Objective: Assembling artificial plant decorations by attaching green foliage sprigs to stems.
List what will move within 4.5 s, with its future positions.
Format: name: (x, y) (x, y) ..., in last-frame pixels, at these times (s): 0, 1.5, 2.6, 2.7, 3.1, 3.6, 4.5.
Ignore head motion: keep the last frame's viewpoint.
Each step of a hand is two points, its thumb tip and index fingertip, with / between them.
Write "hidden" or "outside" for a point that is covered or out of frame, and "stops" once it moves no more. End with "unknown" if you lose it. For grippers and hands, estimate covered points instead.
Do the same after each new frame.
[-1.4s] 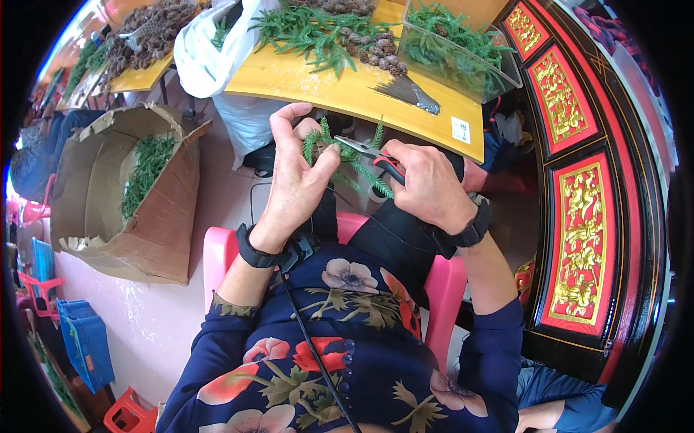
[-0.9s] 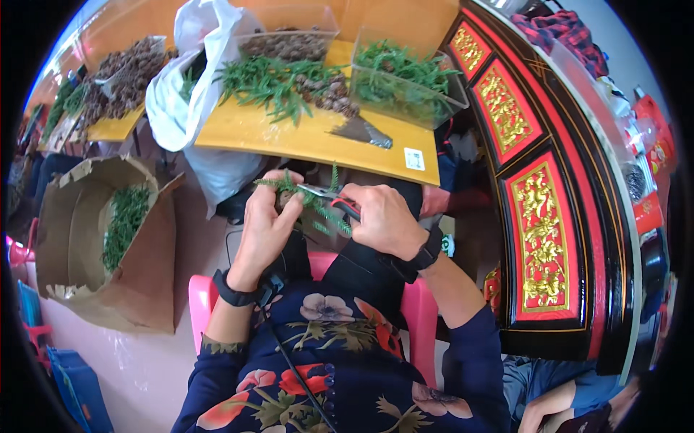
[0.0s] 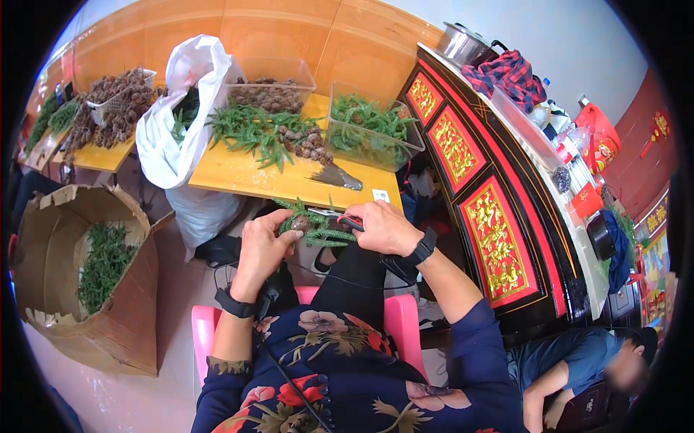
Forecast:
red-handled pliers: (340, 218) (386, 183) hidden hidden (377, 163) stops
left hand: (298, 235)/(294, 220) (275, 236)/(271, 232) (130, 196)/(130, 199) (134, 197)/(133, 200) (147, 202)/(148, 204) (294, 122)/(292, 122) (311, 117)/(311, 115)
right hand: (360, 231)/(352, 223) (366, 186)/(374, 183) (164, 172)/(165, 172) (172, 166)/(172, 165) (219, 161)/(222, 162) (340, 136)/(342, 135) (340, 136)/(341, 137)

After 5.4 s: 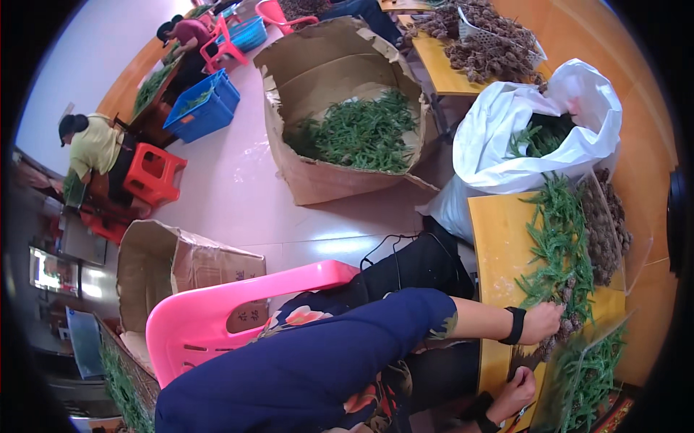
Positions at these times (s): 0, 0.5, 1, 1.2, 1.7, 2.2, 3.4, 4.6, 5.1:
left hand: (542, 330)/(539, 326) (523, 354)/(518, 351) (518, 364)/(516, 362) (517, 362)/(514, 361) (519, 368)/(516, 367) (532, 360)/(529, 358) (548, 344)/(554, 339) (541, 342)/(545, 336) (538, 345)/(545, 336)
right hand: (522, 367)/(523, 368) (524, 363)/(525, 365) (522, 371)/(522, 371) (519, 374)/(519, 375) (516, 378)/(516, 378) (519, 381)/(518, 377) (543, 381)/(543, 376) (533, 372)/(537, 368) (530, 371)/(534, 369)

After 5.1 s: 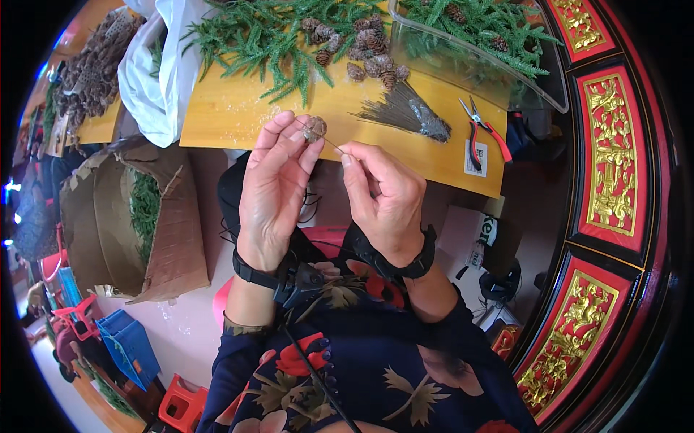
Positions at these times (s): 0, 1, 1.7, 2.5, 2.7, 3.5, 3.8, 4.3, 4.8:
small brown pine cone: (314, 129) (329, 143) (315, 154) (328, 173) (329, 177) (323, 197) (321, 212) (314, 203) (239, 236)
thin wire piece: (331, 143) (339, 150) (330, 159) (340, 168) (340, 172) (336, 184) (334, 196) (335, 175) hidden
left hand: (290, 137)/(288, 114) (314, 151)/(315, 125) (291, 160)/(308, 131) (315, 174)/(328, 154) (314, 184)/(328, 161) (309, 190)/(325, 187) (309, 193)/(323, 201) (302, 183)/(310, 184) (232, 219)/(240, 200)
right hand: (348, 158)/(347, 147) (352, 162)/(353, 150) (348, 171)/(351, 161) (354, 169)/(349, 167) (352, 173)/(348, 171) (352, 188)/(348, 183) (347, 192)/(346, 189) (351, 189)/(343, 176) (326, 214)/(321, 207)

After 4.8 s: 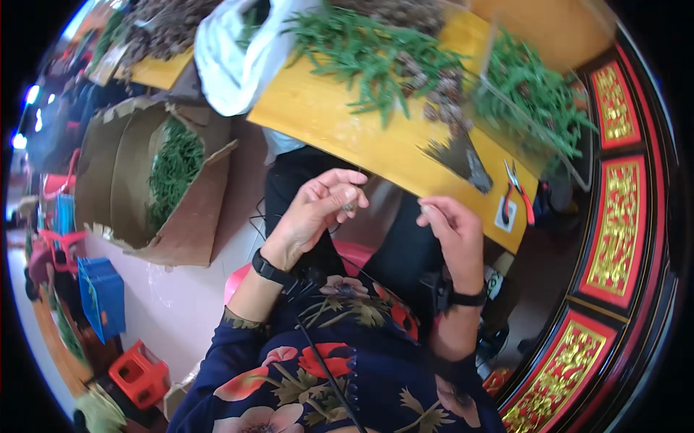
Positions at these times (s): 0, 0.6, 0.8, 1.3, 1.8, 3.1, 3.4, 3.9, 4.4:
small brown pine cone: (348, 205) (218, 181) (184, 177) (164, 181) (249, 150) (391, 142) (405, 149) (419, 137) (423, 138)
thin wire piece: hidden hidden hidden hidden (253, 135) hidden hidden hidden (440, 117)
left hand: (351, 187)/(358, 175) (227, 171)/(232, 153) (188, 169)/(191, 151) (165, 172)/(169, 158) (251, 140)/(251, 128) (395, 131)/(401, 141) (402, 145)/(408, 155) (424, 136)/(412, 133) (429, 130)/(433, 145)
right hand: (428, 208)/(422, 203) (346, 159)/(348, 165) (335, 168)/(338, 167) (316, 165)/(321, 163) (335, 139)/(339, 138) (410, 133)/(409, 119) (418, 145)/(417, 134) (433, 141)/(433, 131) (451, 133)/(447, 119)

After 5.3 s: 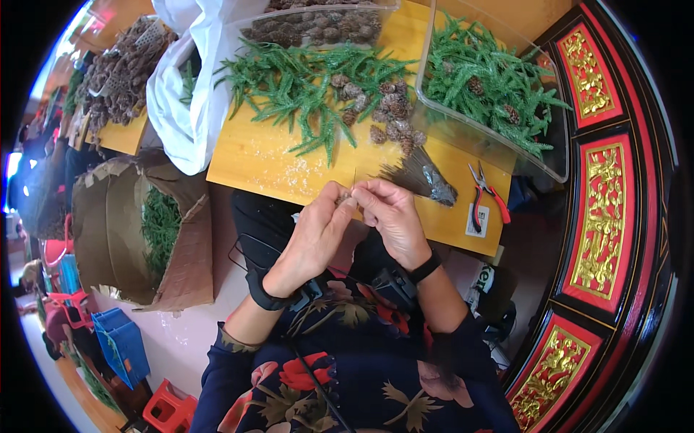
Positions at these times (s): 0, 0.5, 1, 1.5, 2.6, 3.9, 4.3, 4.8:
small brown pine cone: (346, 199) (370, 193) (379, 219) (386, 204) (400, 189) (359, 225) (353, 230) (354, 230)
thin wire piece: (354, 180) (376, 176) (378, 179) (381, 184) hidden hidden hidden hidden
green fir sprig: (324, 130) (324, 130) (319, 118) (329, 143) (354, 169) (341, 184) (332, 190) (334, 190)
left hand: (350, 201)/(341, 205) (365, 180)/(348, 172) (296, 107)/(293, 111) (305, 131)/(301, 130) (337, 173)/(345, 169) (336, 196)/(330, 195) (335, 195)/(326, 190) (328, 192)/(334, 189)
right hand: (356, 196)/(351, 192) (386, 183)/(378, 179) (394, 207)/(385, 206) (399, 189)/(390, 185) (415, 178)/(404, 173) (363, 206)/(368, 203) (358, 209)/(363, 207) (359, 209)/(364, 207)

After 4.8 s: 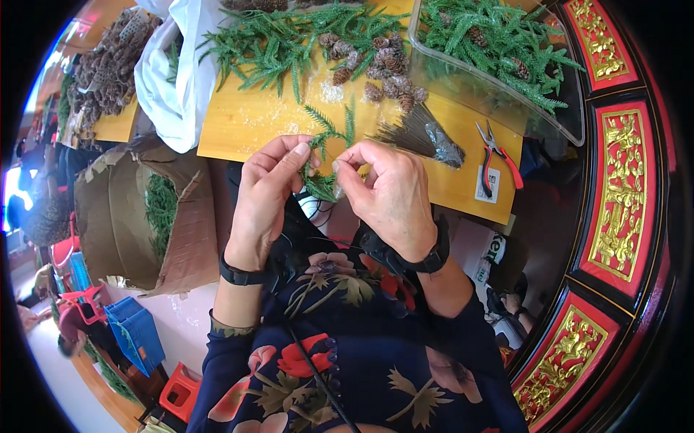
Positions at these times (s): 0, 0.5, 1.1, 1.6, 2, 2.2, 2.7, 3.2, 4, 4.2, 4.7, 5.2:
small brown pine cone: (338, 191) (344, 189) (335, 172) (333, 185) (332, 196) (329, 198) (315, 218) (309, 224) (299, 217) (297, 215) (292, 210) (286, 237)
thin wire piece: hidden hidden hidden (321, 148) (324, 165) (321, 168) hidden hidden hidden hidden hidden hidden
green fir sprig: (325, 152) (333, 159) (344, 152) (347, 152) (351, 189) (346, 201) (331, 228) (319, 238) (286, 229) (275, 240) (301, 221) (286, 254)
left hand: (304, 147)/(313, 143) (320, 155)/(326, 146) (312, 158)/(319, 148) (327, 171)/(324, 160) (323, 181)/(326, 177) (321, 180)/(325, 178) (312, 192)/(321, 194) (312, 198)/(320, 202) (286, 207)/(287, 199) (275, 223)/(269, 213) (285, 194)/(288, 193) (294, 208)/(301, 215)
right hand: (343, 165)/(349, 162) (348, 164)/(354, 161) (334, 177)/(342, 160) (331, 187)/(339, 168) (347, 146)/(342, 135) (337, 162)/(332, 160) (331, 177)/(322, 173) (326, 185)/(313, 181) (289, 205)/(280, 201) (281, 218)/(266, 216) (300, 178)/(285, 161) (303, 205)/(286, 199)

